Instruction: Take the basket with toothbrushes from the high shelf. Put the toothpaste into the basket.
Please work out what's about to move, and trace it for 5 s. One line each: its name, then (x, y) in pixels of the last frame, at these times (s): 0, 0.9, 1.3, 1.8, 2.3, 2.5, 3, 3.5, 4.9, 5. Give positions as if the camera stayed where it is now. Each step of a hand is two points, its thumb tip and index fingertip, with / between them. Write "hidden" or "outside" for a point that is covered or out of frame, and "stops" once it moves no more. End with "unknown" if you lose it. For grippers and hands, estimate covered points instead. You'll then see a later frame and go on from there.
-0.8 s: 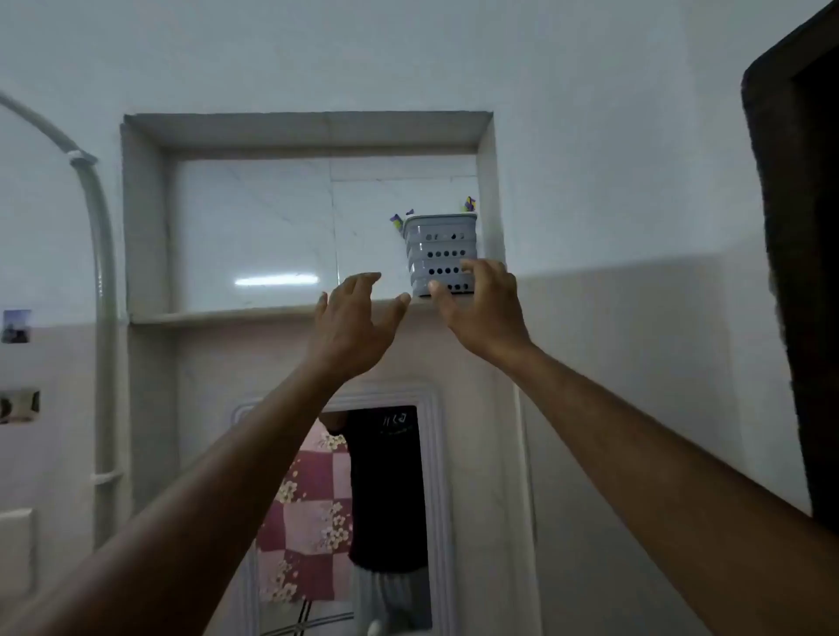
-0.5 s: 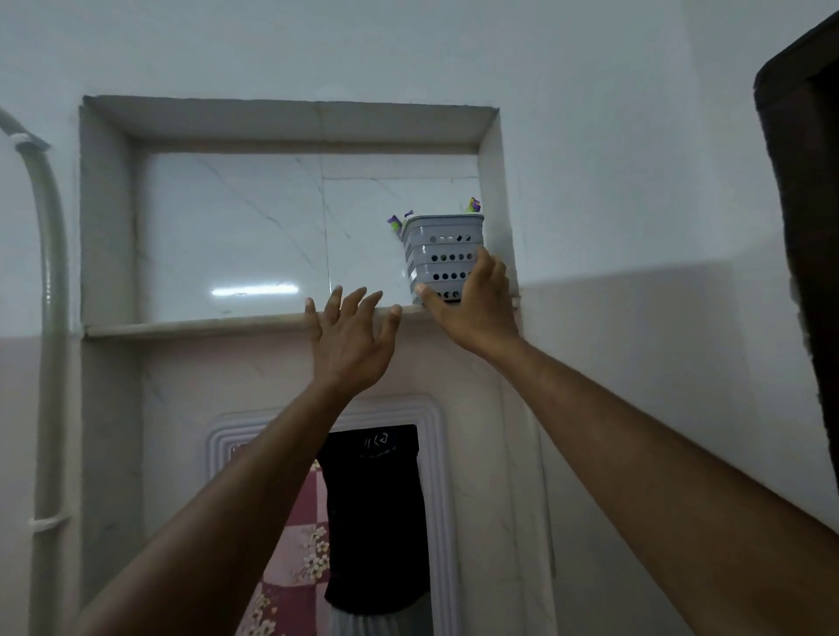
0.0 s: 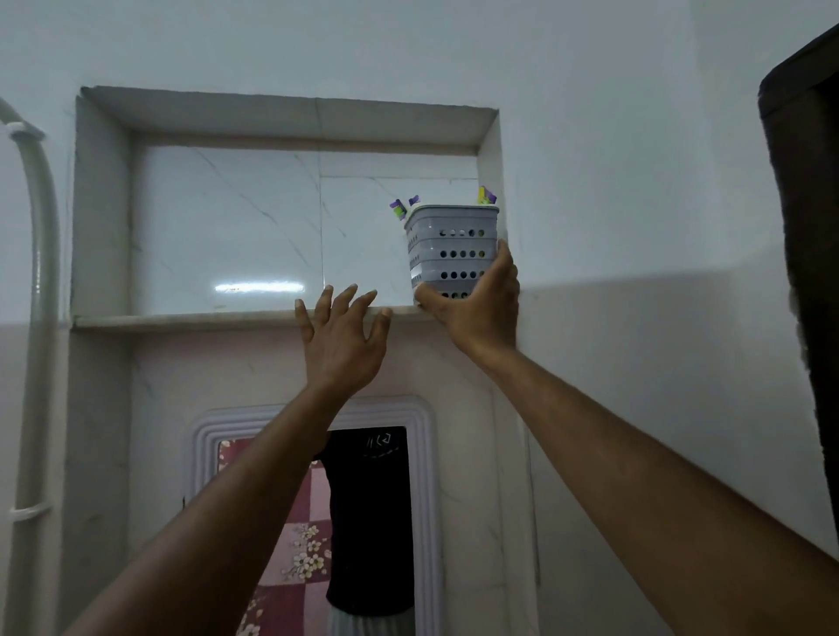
grey perforated toothbrush basket: (454, 252) (475, 498) outside outside outside outside outside outside outside outside
left hand: (384, 307)/(372, 289) (402, 504)/(394, 478) outside outside outside outside outside outside outside outside
right hand: (417, 287)/(496, 242) (434, 542)/(513, 469) outside outside outside outside outside outside outside outside

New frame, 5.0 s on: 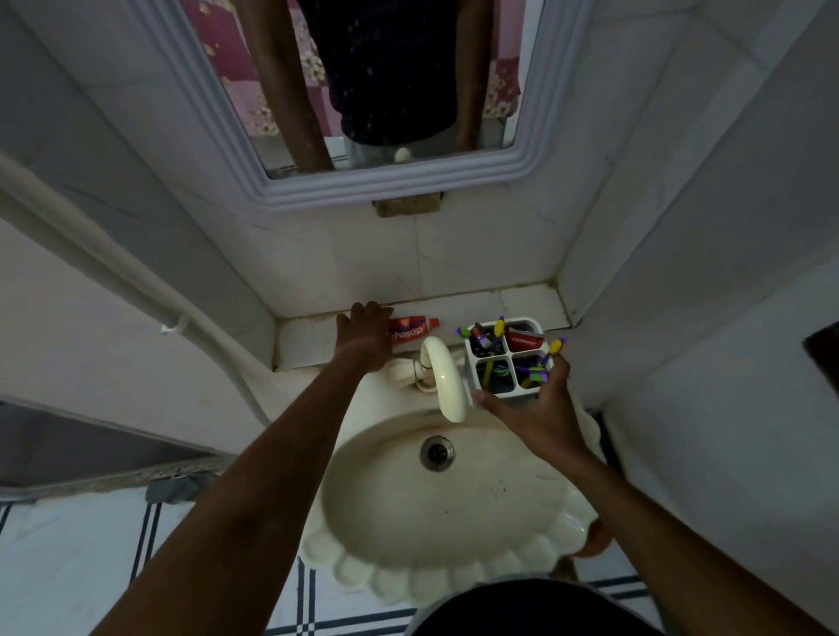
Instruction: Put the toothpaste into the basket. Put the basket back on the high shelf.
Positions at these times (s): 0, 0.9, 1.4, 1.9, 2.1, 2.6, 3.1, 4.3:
grey perforated toothbrush basket: (507, 359) (514, 365) (518, 367) (522, 372) (516, 367) (546, 341) outside hidden
purple and red toothpaste tube with white cap: (523, 341) (582, 388) (615, 394) (621, 390) (611, 385) (681, 341) hidden hidden
red-orange toothpaste tube with red cap: (402, 328) (490, 358) (522, 394) (520, 389) (508, 383) (544, 313) hidden hidden
left hand: (392, 340)/(387, 312) (472, 330)/(466, 315) (492, 362)/(494, 350) (499, 359)/(490, 360) (491, 332)/(484, 330) (474, 306)/(446, 285) outside unknown
right hand: (475, 398)/(535, 348) (479, 401)/(535, 345) (479, 411)/(537, 348) (482, 406)/(547, 352) (477, 400)/(549, 346) (512, 341)/(582, 295) outside unknown

